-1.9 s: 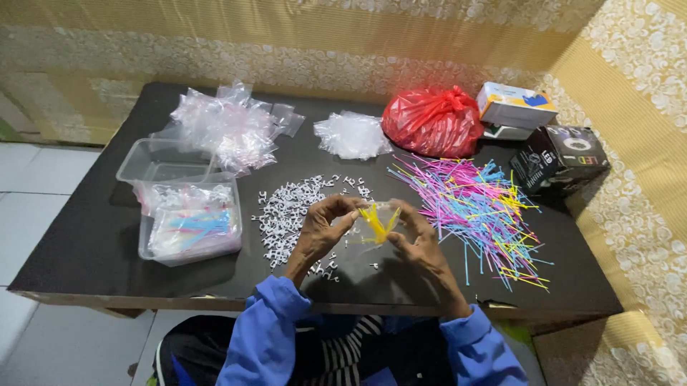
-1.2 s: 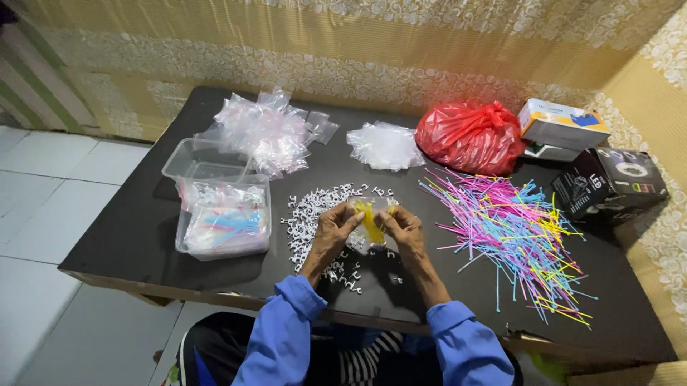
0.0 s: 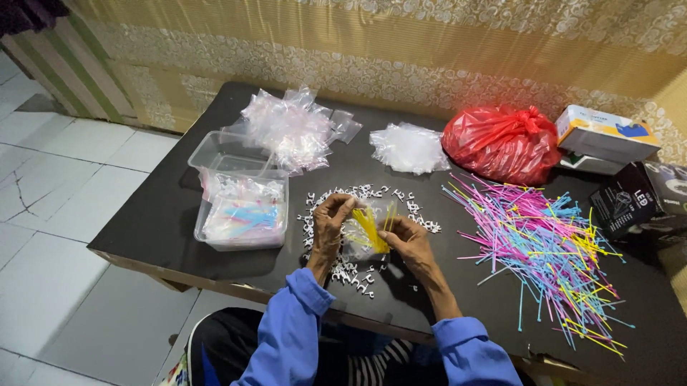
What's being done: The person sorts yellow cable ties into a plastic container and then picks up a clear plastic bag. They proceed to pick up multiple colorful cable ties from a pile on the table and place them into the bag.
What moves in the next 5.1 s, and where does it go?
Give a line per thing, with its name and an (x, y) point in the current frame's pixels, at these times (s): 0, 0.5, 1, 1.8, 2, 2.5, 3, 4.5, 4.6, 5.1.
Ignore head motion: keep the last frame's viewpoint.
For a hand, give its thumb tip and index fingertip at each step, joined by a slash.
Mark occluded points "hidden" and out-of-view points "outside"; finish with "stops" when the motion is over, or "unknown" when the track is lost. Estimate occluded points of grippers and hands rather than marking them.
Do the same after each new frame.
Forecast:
clear bag of yellow cable ties: (371, 228) (372, 218) (368, 217) (368, 217) (366, 215) (320, 211) (253, 206) (238, 211) stops
left hand: (352, 197)/(356, 201) (367, 215)/(363, 206) (364, 208)/(363, 209) (355, 200)/(355, 202) (355, 199)/(352, 198) (284, 221)/(284, 219) (226, 215)/(223, 219) (198, 217)/(188, 199) (197, 218)/(192, 193) (190, 215)/(190, 213)
right hand: (378, 233)/(379, 223) (379, 232)/(381, 225) (385, 224)/(383, 221) (388, 223)/(382, 219) (377, 234)/(381, 217) (337, 217)/(342, 203) (266, 202)/(277, 183) (254, 209)/(257, 207) (254, 210)/(256, 209) (261, 205)/(263, 197)

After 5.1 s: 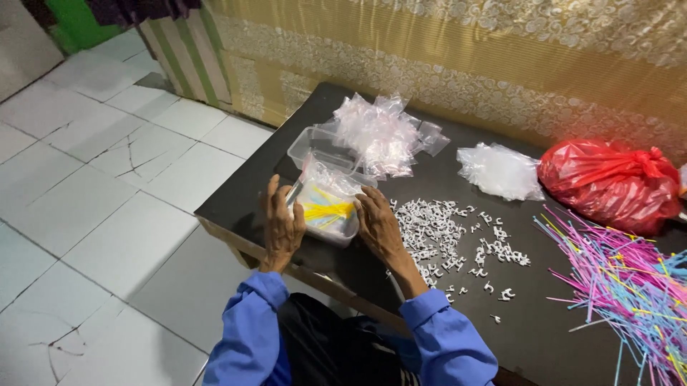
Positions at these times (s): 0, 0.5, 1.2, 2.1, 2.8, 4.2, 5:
small clear zip bag: hidden hidden hidden (410, 162) (461, 205) (469, 214) (467, 211)
left hand: (290, 202)/(290, 200) (377, 188)/(380, 188) (385, 184)/(381, 176) (398, 169)/(399, 141) (449, 211)/(435, 190) (459, 224)/(461, 221) (458, 233)/(472, 223)
right hand: (354, 204)/(355, 196) (402, 188)/(402, 172) (398, 176)/(396, 179) (419, 161)/(416, 157) (483, 213)/(483, 212) (472, 224)/(477, 225) (472, 226)/(467, 219)

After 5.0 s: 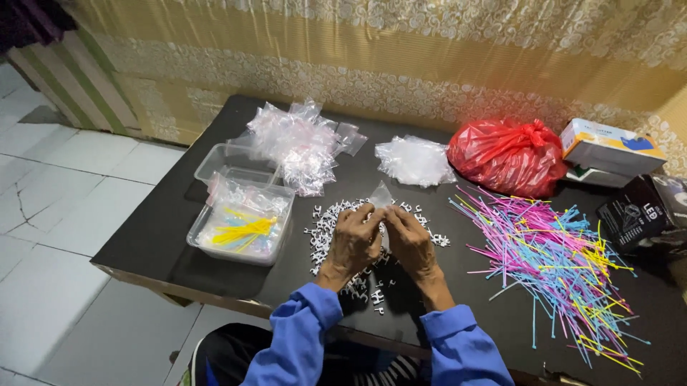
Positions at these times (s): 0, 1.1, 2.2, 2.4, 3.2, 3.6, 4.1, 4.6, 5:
small clear zip bag: (381, 204) (367, 235) (357, 263) (358, 252) (320, 245) (325, 239) (348, 235) stops
left hand: (376, 227)/(387, 214) (362, 245)/(364, 237) (351, 254)/(357, 248) (348, 248)/(357, 240) (314, 243)/(310, 240) (318, 239)/(320, 232) (338, 237)/(342, 229) (354, 231)/(355, 226) (347, 233)/(350, 225)
right hand: (388, 217)/(382, 211) (375, 243)/(373, 239) (365, 251)/(361, 239) (373, 249)/(372, 221) (373, 247)/(375, 229) (363, 243)/(362, 222) (380, 243)/(376, 229) (378, 242)/(371, 239) (379, 240)/(372, 235)

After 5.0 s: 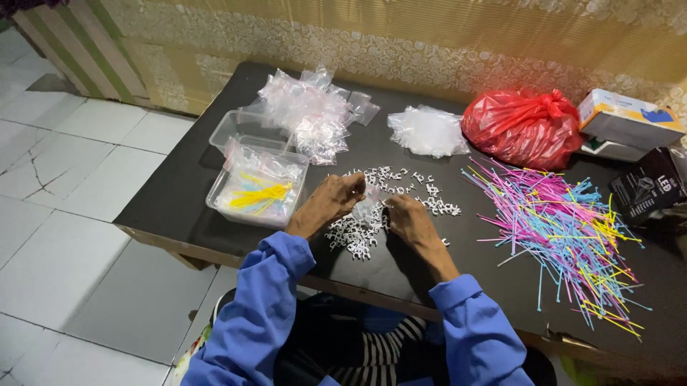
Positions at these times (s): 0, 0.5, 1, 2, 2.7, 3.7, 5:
small clear zip bag: (366, 204) (372, 201) (372, 205) (346, 194) (361, 201) (365, 205) (368, 197)
left hand: (361, 201)/(364, 193) (366, 198)/(370, 190) (368, 202)/(372, 189) (344, 192)/(340, 184) (357, 198)/(360, 192) (368, 200)/(373, 178) (370, 195)/(370, 170)
right hand: (390, 211)/(384, 206) (390, 186)/(392, 176) (378, 191)/(373, 177) (367, 227)/(363, 210) (398, 219)/(395, 211) (377, 190)/(370, 185) (388, 189)/(387, 182)

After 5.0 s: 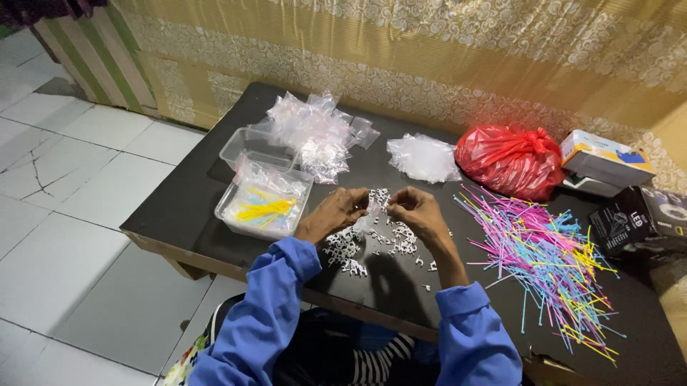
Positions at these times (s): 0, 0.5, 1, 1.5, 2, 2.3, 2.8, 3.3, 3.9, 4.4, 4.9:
small clear zip bag: (369, 217) (375, 220) (377, 222) (378, 220) (369, 211) (370, 209) (373, 213) (379, 220) (382, 214) (385, 207) (377, 199)
left hand: (372, 214)/(373, 191) (379, 217)/(381, 197) (380, 217)/(386, 194) (377, 216)/(381, 200) (372, 204)/(368, 199) (369, 205)/(366, 200) (373, 210)/(370, 204) (383, 213)/(382, 205) (383, 211)/(380, 206) (377, 214)/(368, 188) (371, 215)/(366, 206)
right hand: (389, 210)/(389, 204) (389, 205)/(380, 199) (384, 207)/(380, 202) (387, 203)/(381, 199) (397, 245)/(395, 234) (403, 238)/(401, 233) (403, 218)/(404, 208) (391, 203)/(388, 192) (392, 210)/(404, 200) (381, 216)/(379, 209) (380, 218)/(384, 198)

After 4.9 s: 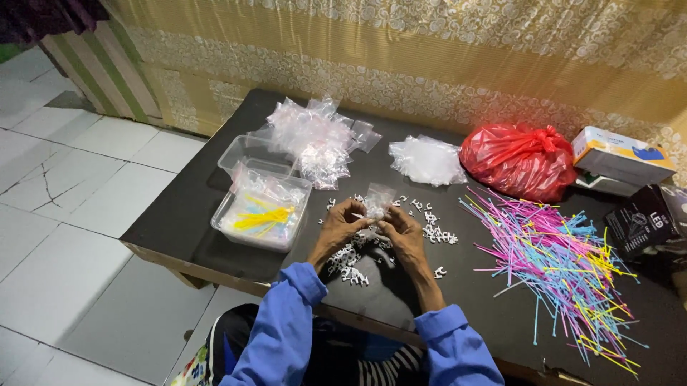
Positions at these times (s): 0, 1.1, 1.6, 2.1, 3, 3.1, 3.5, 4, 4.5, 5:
small clear zip bag: (377, 205) (366, 204) (364, 205) (362, 204) (298, 187) (291, 184) (285, 187) (282, 191) stops
left hand: (371, 222)/(366, 212) (369, 214)/(363, 210) (368, 216)/(360, 209) (365, 213)/(358, 209) (299, 195)/(281, 189) (292, 193)/(271, 185) (288, 195)/(269, 189) (287, 199)/(266, 187) (288, 210)/(295, 202) (291, 212)/(298, 205)
right hand: (380, 224)/(384, 203) (374, 221)/(374, 214) (371, 223)/(374, 212) (370, 223)/(376, 212) (310, 194)/(320, 182) (304, 190)/(312, 177) (304, 188)/(310, 176) (297, 212)/(298, 205) stops

